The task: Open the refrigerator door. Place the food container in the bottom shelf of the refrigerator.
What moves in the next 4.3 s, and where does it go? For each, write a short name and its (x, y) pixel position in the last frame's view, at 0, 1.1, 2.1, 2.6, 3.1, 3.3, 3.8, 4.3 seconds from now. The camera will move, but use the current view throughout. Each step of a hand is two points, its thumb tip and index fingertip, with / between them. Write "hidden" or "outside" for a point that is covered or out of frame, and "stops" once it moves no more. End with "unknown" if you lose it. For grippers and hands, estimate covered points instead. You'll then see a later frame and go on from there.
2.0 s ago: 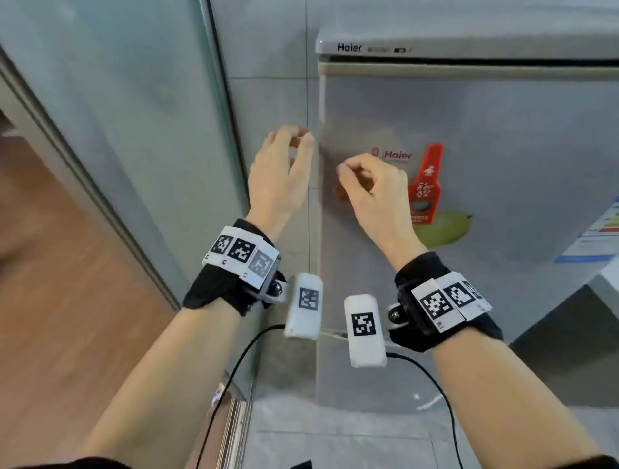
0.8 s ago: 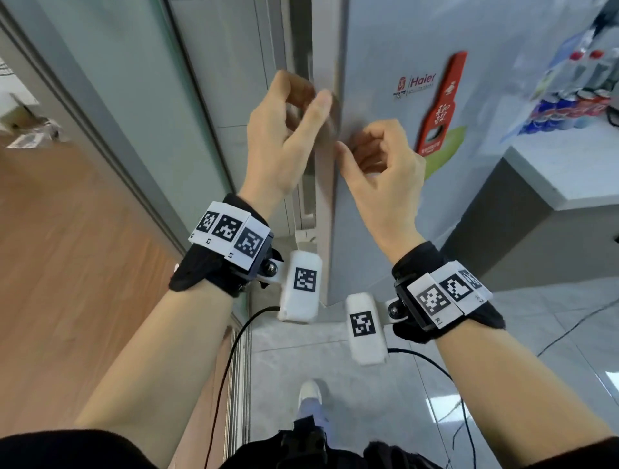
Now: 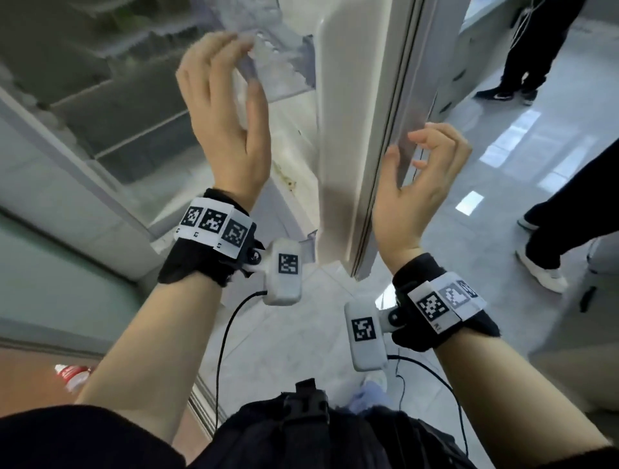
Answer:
gray refrigerator door: (372, 106) (372, 46) (324, 73) stops
left hand: (247, 78)/(246, 52) (483, 30)/outside (150, 73)/(156, 71) (115, 37)/(100, 34) (78, 21)/(71, 21) outside/(72, 6) outside outside
right hand: (395, 149)/(407, 139) (477, 64)/(484, 44) (189, 87)/(178, 84) (179, 40)/(175, 39) (158, 1)/outside outside/(158, 6) outside/(155, 6) outside

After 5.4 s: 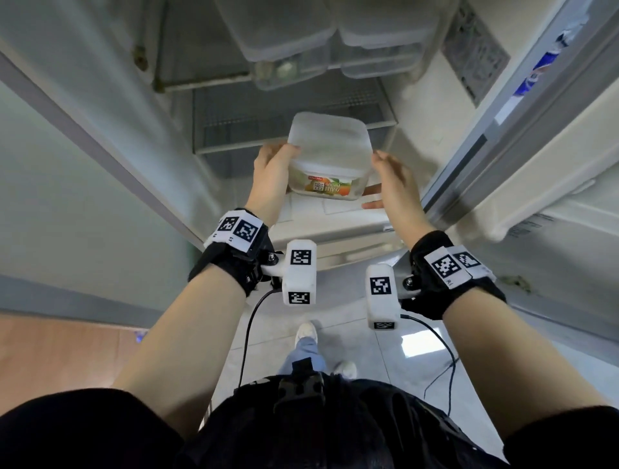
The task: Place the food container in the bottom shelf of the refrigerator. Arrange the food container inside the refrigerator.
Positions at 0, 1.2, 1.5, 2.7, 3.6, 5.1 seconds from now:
lidded food container with orange label: (330, 155) (365, 106) (368, 104) (368, 99) (360, 89) (360, 89)
clear lidded container with pale food: (279, 34) (279, 34) (279, 34) (279, 34) (274, 26) (289, 19)
clear lidded plastic container: (385, 29) (385, 29) (385, 29) (385, 29) outside (380, 0)
left hand: (301, 148)/(295, 144) (352, 124)/(341, 98) (357, 119)/(350, 93) (358, 118)/(353, 87) (246, 13)/(230, 27) (268, 2)/outside
right hand: (374, 154)/(369, 152) (382, 133)/(382, 118) (381, 132)/(385, 115) (381, 128)/(382, 110) (353, 23)/(355, 3) (393, 22)/(382, 17)

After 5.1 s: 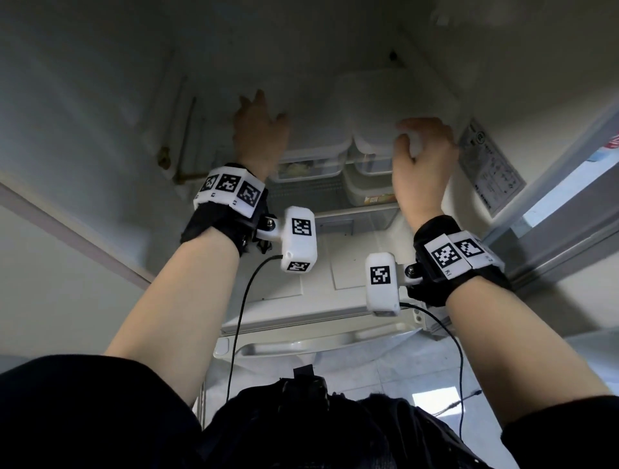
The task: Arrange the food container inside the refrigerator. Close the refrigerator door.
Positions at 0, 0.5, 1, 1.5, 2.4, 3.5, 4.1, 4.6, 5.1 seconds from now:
clear lidded container with pale food: (305, 126) (299, 123) (299, 123) (299, 123) (294, 102) (293, 103) (300, 117) (300, 117) hidden
clear lidded plastic container: (392, 116) (394, 111) (392, 110) (389, 120) (379, 95) (379, 99) (383, 116) stops
left hand: (286, 114)/(269, 99) (405, 151)/(406, 122) (408, 150)/(415, 123) (308, 142)/(314, 135) (308, 143)/(318, 125) (302, 143)/(319, 120) (349, 229)/(376, 223) (471, 360)/(511, 367) outside
right hand: (405, 136)/(394, 129) (433, 180)/(425, 172) (427, 185)/(420, 176) (400, 176)/(405, 156) (379, 133)/(381, 111) (392, 151)/(386, 113) (413, 227)/(402, 206) (525, 378)/(505, 351) outside

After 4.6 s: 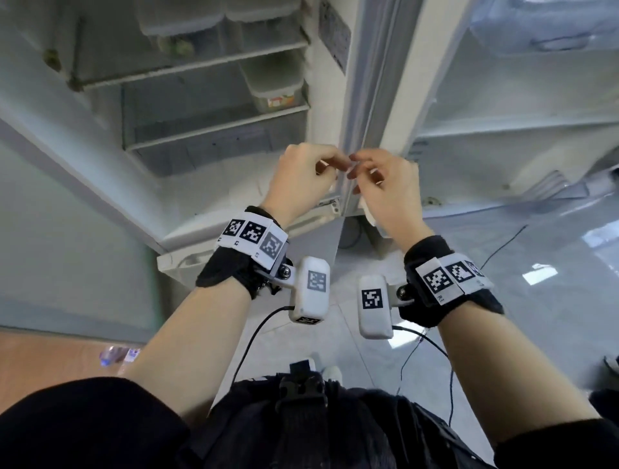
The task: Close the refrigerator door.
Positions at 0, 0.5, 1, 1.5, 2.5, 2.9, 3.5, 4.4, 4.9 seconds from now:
gray refrigerator door: (513, 92) (513, 92) (513, 92) (507, 74) outside outside (412, 322) (162, 140) (161, 119)
left hand: (324, 168)/(350, 166) (507, 175)/(536, 173) outside outside outside outside outside (28, 215)/(9, 195) (14, 171)/(27, 170)
right hand: (359, 172)/(347, 159) (536, 211)/(526, 200) outside outside outside outside (363, 447)/outside (96, 231)/(85, 228) (95, 196)/(85, 189)

